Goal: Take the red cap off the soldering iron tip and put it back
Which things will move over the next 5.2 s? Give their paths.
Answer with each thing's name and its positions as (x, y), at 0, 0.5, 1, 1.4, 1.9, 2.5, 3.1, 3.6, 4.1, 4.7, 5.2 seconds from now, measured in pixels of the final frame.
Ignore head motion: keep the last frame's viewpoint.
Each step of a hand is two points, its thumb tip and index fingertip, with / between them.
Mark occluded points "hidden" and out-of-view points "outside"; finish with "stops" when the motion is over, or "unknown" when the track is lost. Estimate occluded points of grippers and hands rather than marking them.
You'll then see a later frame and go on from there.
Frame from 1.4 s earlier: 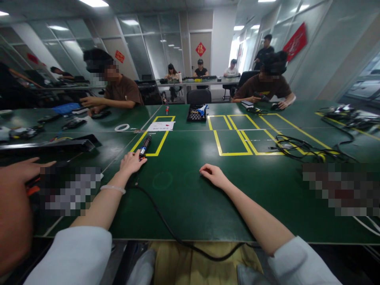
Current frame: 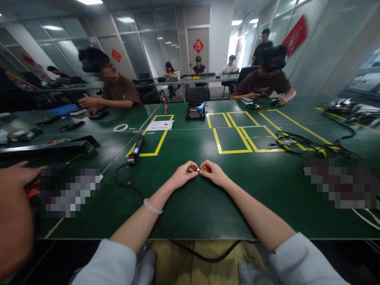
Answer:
black corded soldering iron: (137, 148) (137, 148) (137, 148) (137, 148) (138, 147) (146, 149) (189, 156) (197, 158) (198, 156) (164, 149) (140, 147)
left hand: (199, 173)/(199, 169) (199, 172)/(199, 169) (198, 172)/(199, 170) (181, 159)/(182, 157) (141, 158)/(134, 154) (152, 163)/(146, 155) (191, 174)/(189, 160) (199, 177)/(197, 161) (200, 172)/(196, 158) (165, 163)/(160, 153) (142, 159)/(136, 153)

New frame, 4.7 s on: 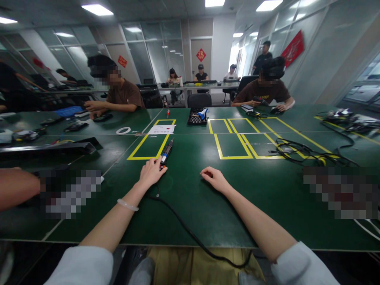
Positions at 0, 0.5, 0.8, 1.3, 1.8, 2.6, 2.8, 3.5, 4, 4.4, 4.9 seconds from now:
black corded soldering iron: (166, 153) (143, 151) (142, 150) (141, 153) (141, 153) (141, 153) (142, 152) (156, 155) (191, 162) (198, 163) (200, 160)
left hand: (166, 167)/(161, 157) (144, 162)/(138, 156) (147, 159)/(144, 159) (202, 176)/(204, 170) (202, 178)/(203, 173) (163, 159)/(157, 151) (145, 163)/(139, 156) (160, 170)/(155, 163) (193, 180)/(190, 167) (198, 182)/(196, 168) (200, 177)/(195, 163)

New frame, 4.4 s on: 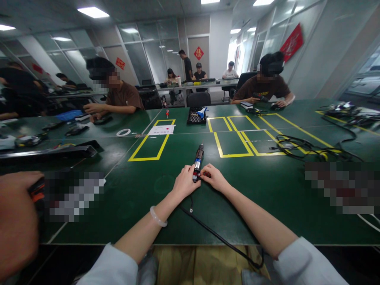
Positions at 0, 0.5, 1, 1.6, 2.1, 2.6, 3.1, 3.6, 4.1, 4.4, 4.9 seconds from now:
black corded soldering iron: (198, 162) (199, 159) (171, 157) (142, 151) (140, 153) (140, 153) (140, 153) (140, 153) (141, 153) (151, 155) (195, 159)
small red cap: (199, 175) (199, 173) hidden hidden (179, 162) (200, 172) (202, 172) (201, 174) (200, 175) (200, 175) (203, 172)
left hand: (199, 181)/(197, 167) (201, 176)/(195, 162) (171, 170)/(165, 160) (140, 164)/(135, 160) (178, 160)/(180, 160) (201, 174)/(202, 169) (201, 176)/(202, 174) (163, 159)/(160, 154) (143, 167)/(137, 159) (155, 168)/(150, 161) (195, 177)/(193, 164)

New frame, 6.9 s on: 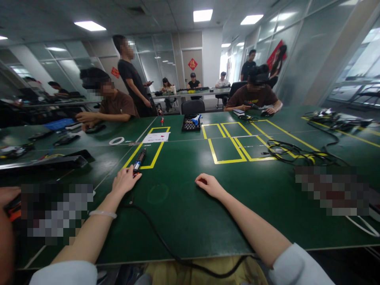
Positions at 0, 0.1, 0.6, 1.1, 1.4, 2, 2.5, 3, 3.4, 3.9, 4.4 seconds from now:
black corded soldering iron: (139, 162) (135, 162) (135, 164) (135, 164) (135, 164) (135, 164) (136, 162) (142, 164) (181, 168) (191, 172) (191, 168)
left hand: (140, 173)/(133, 167) (137, 172)/(130, 167) (148, 167)/(146, 169) (194, 182)/(196, 176) (194, 182)/(197, 176) (195, 184)/(196, 183) (146, 173)/(138, 163) (145, 178)/(140, 171) (184, 185)/(181, 170) (193, 189)/(191, 172) (195, 184)/(191, 170)
right hand: (197, 182)/(196, 184) (197, 183)/(196, 184) (197, 183)/(196, 184) (193, 188)/(194, 184) (192, 188)/(194, 186) (195, 183)/(196, 179) stops

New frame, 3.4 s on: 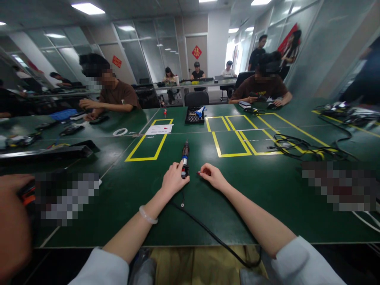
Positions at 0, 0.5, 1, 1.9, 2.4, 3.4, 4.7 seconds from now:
black corded soldering iron: (185, 159) (196, 163) (196, 159) (144, 152) (137, 152) stops
left hand: (188, 177)/(184, 162) (197, 181)/(195, 164) (199, 176)/(195, 162) (144, 164)/(138, 155) (137, 160)/(133, 161) (199, 178)/(199, 175) (139, 167)/(137, 161)

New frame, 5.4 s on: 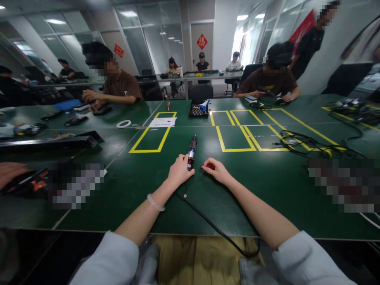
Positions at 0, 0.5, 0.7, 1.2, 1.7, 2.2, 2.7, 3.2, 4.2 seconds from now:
black corded soldering iron: (192, 153) (202, 156) (202, 155) (203, 153) (163, 147) (139, 144) (137, 147) stops
small red cap: (202, 167) (202, 168) (201, 167) (202, 165) (193, 161) (184, 158) (176, 154) (201, 169) (202, 167)
left hand: (194, 170)/(191, 158) (201, 173)/(198, 159) (202, 174)/(198, 159) (202, 168)/(197, 155) (164, 160)/(157, 152) (140, 156)/(134, 150) (177, 151)/(176, 152) (201, 167)/(200, 167) (202, 169)/(202, 167)

